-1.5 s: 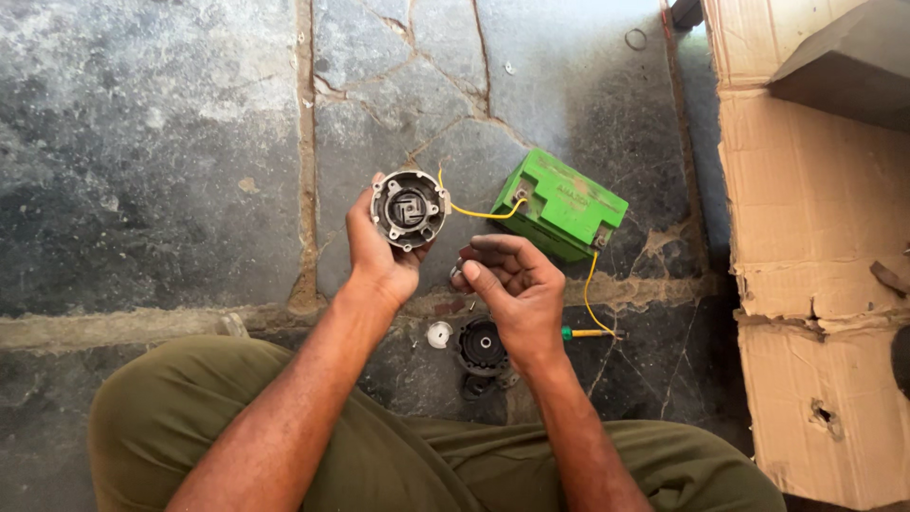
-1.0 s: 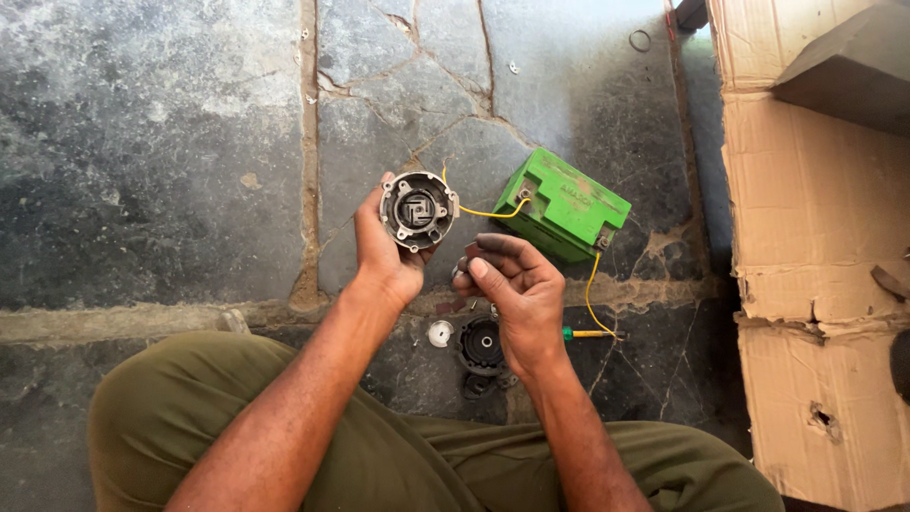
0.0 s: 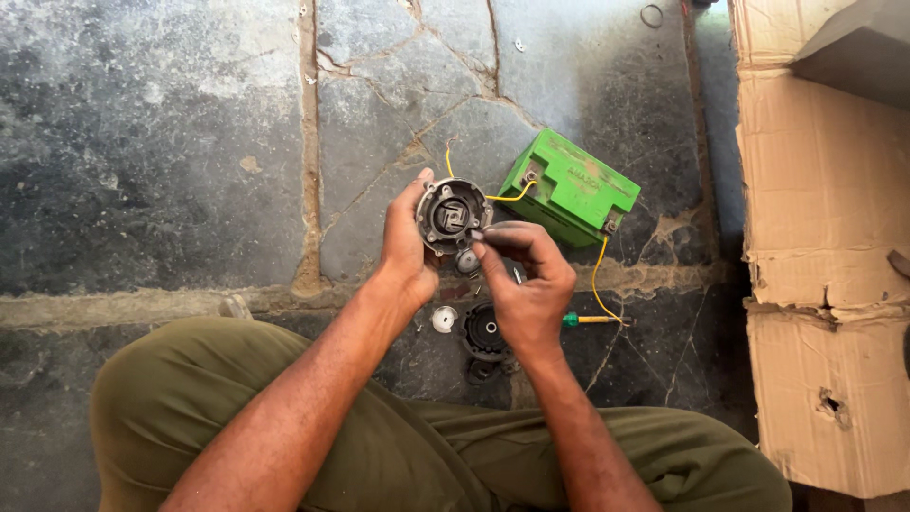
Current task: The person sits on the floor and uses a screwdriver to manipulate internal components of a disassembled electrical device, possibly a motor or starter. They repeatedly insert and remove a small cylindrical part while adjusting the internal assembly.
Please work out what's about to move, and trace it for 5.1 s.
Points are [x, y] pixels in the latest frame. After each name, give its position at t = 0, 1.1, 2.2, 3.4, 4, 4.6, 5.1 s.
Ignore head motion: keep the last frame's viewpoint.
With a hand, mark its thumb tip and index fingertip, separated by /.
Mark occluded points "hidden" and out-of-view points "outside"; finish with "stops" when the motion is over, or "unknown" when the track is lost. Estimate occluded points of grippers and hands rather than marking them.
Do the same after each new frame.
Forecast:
red motor with round metal housing: [452, 216] [454, 220] [462, 227] [444, 213] [425, 205] [437, 212] [453, 222]
slotted metal cylindrical rotor: [451, 218] [461, 225] [464, 231] [443, 213] [425, 205] [437, 212] [460, 231]
left hand: [424, 172]/[450, 182] [437, 178]/[422, 194] [440, 184]/[447, 199] [408, 175]/[426, 184] [392, 165]/[405, 172] [405, 171]/[415, 181] [435, 185]/[415, 194]
right hand: [479, 246]/[490, 234] [477, 249]/[480, 229] [481, 259]/[481, 240] [458, 301]/[470, 275] [463, 266]/[468, 246] [475, 258]/[479, 229] [470, 259]/[475, 231]

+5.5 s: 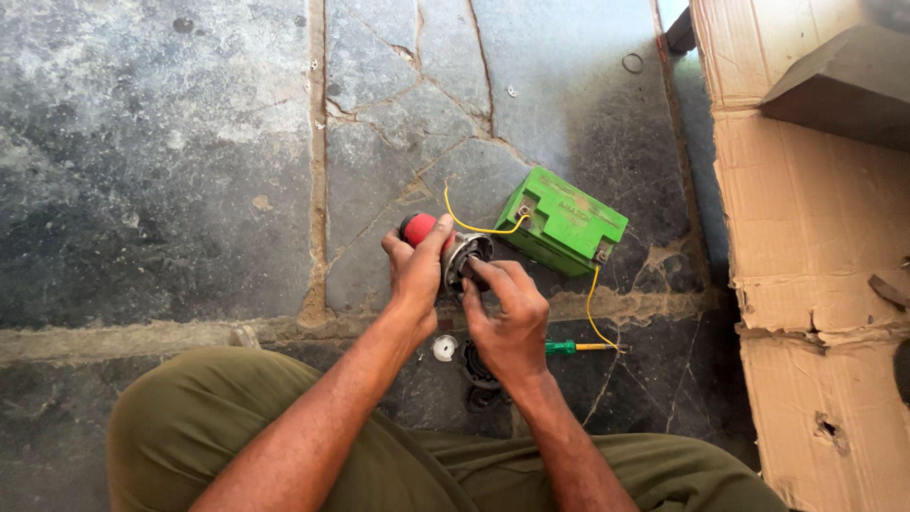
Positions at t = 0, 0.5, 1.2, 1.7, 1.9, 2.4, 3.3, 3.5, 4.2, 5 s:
red motor with round metal housing: [452, 252] [455, 252] [444, 242] [426, 233] [428, 234] [441, 242] [450, 247] [455, 254] stops
slotted metal cylindrical rotor: [459, 258] [463, 259] [444, 244] [425, 233] [427, 236] [441, 243] [450, 248] [456, 256] [462, 261] [463, 263]
left hand: [442, 218]/[414, 225] [433, 211]/[418, 232] [411, 205]/[421, 211] [398, 200]/[423, 205] [399, 202]/[424, 205] [416, 203]/[437, 212] [429, 209]/[443, 220] [435, 208]/[443, 223] [440, 213]/[430, 223] [443, 218]/[427, 229]
right hand: [469, 281]/[474, 257] [465, 279]/[472, 260] [454, 332]/[445, 319] [469, 277]/[472, 262] [493, 268]/[492, 246] [487, 274]/[493, 252] [495, 262]/[500, 248] [488, 267]/[492, 251] [496, 265]/[493, 243] [510, 265]/[504, 248]

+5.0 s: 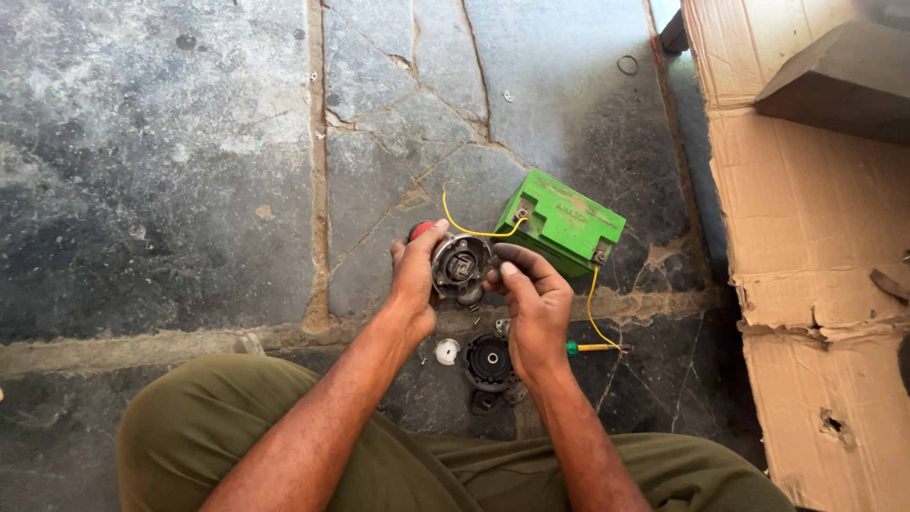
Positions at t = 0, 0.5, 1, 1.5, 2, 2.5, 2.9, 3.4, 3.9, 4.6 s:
slotted metal cylindrical rotor: [461, 266] [460, 265] [469, 271] [464, 266] [459, 262] [461, 271] [458, 276] [460, 281] stops
left hand: [440, 222]/[425, 233] [441, 223]/[427, 232] [449, 226]/[434, 236] [457, 231]/[438, 240] [440, 224]/[464, 240] [440, 231]/[454, 241] [429, 231]/[435, 244] [424, 237]/[421, 243] [427, 239]/[441, 251] [420, 237]/[430, 248]
right hand: [506, 267]/[500, 250] [507, 258]/[502, 236] [476, 276]/[484, 263] [477, 278]/[483, 264] [468, 281]/[471, 257] [464, 280]/[480, 252] [455, 288]/[472, 266] [457, 286]/[473, 278] [466, 277]/[476, 278] [449, 288]/[465, 272]

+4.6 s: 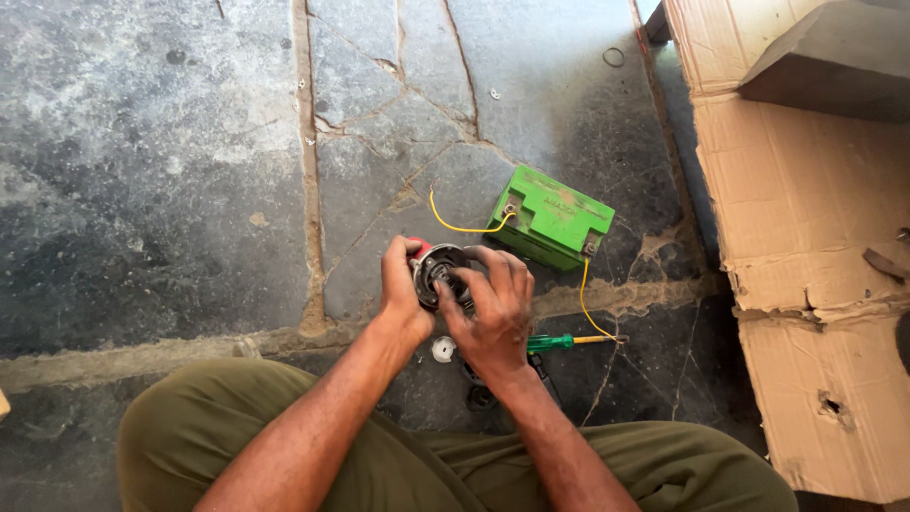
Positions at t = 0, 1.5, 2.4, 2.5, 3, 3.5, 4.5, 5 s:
green-handled screwdriver: [567, 340] [571, 328] [531, 345] [531, 343] [531, 341] [529, 337] [524, 339] [534, 347]
left hand: [412, 238]/[423, 249] [416, 240]/[445, 246] [423, 246]/[450, 254] [422, 246]/[451, 256] [419, 245]/[446, 253] [417, 244]/[438, 250] [418, 244]/[433, 250] [422, 245]/[445, 254]
right hand: [438, 285]/[453, 268] [557, 335]/[648, 297] [521, 364]/[563, 350] [521, 361]/[569, 349] [529, 368]/[560, 349] [526, 358]/[558, 335] [515, 365]/[557, 342] [530, 371]/[559, 350]

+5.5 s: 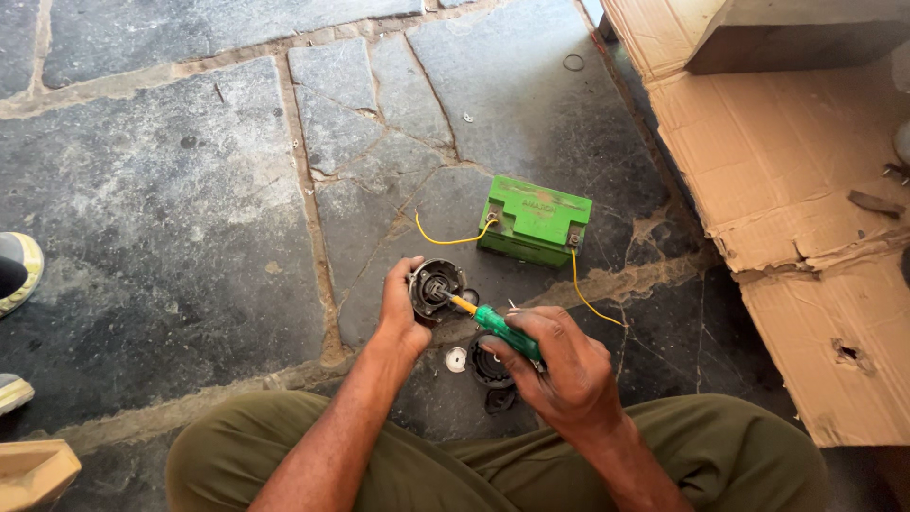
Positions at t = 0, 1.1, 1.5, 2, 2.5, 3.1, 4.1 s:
red motor with round metal housing: [435, 287] [433, 287] [426, 286] [424, 282] [412, 280] [397, 290] [416, 290]
green-handled screwdriver: [488, 317] [511, 311] [543, 297] [575, 297] [555, 310] [543, 339] [538, 317]
slotted metal cylindrical rotor: [435, 289] [437, 290] [442, 293] [503, 300] [485, 308] [463, 315] [481, 308]
round silver metal disc: [468, 297] [468, 297] [468, 297] [468, 297] [468, 297] [453, 315] [441, 297]
left hand: [417, 260]/[440, 263] [414, 256]/[433, 261] [407, 256]/[427, 258] [402, 252]/[422, 256] [426, 268]/[369, 253] [396, 260]/[383, 267] [388, 253]/[397, 259]
right hand: [486, 343]/[518, 317] [533, 324]/[560, 299] [579, 290]/[593, 277] [601, 284]/[613, 273] [565, 290]/[578, 278] [543, 326]/[555, 311] [477, 325]/[484, 296]

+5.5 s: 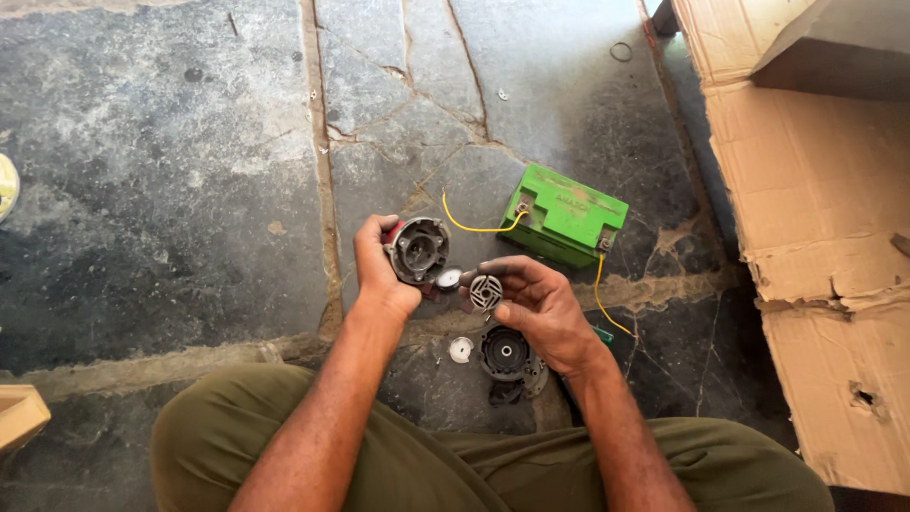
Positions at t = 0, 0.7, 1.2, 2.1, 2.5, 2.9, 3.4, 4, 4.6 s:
red motor with round metal housing: [417, 250] [422, 255] [442, 265] [447, 270] [450, 271] [454, 271] [428, 253] [432, 256] [425, 250]
slotted metal cylindrical rotor: [485, 292] [480, 272] [465, 275] [456, 272] [458, 274] [463, 274] [428, 254] [433, 258] [425, 251]
left hand: [389, 219]/[405, 227] [396, 220]/[410, 228] [425, 239]/[416, 244] [428, 238]/[451, 242] [434, 239]/[457, 243] [436, 237]/[461, 245] [410, 226]/[430, 228] [408, 226]/[432, 227] [401, 223]/[424, 222]
right hand: [496, 312]/[483, 270] [489, 288]/[478, 260] [465, 281]/[481, 275] [459, 292]/[472, 263] [461, 292]/[470, 262] [464, 289]/[474, 262] [479, 289]/[488, 282] [462, 313]/[469, 299] [483, 279]/[480, 253]

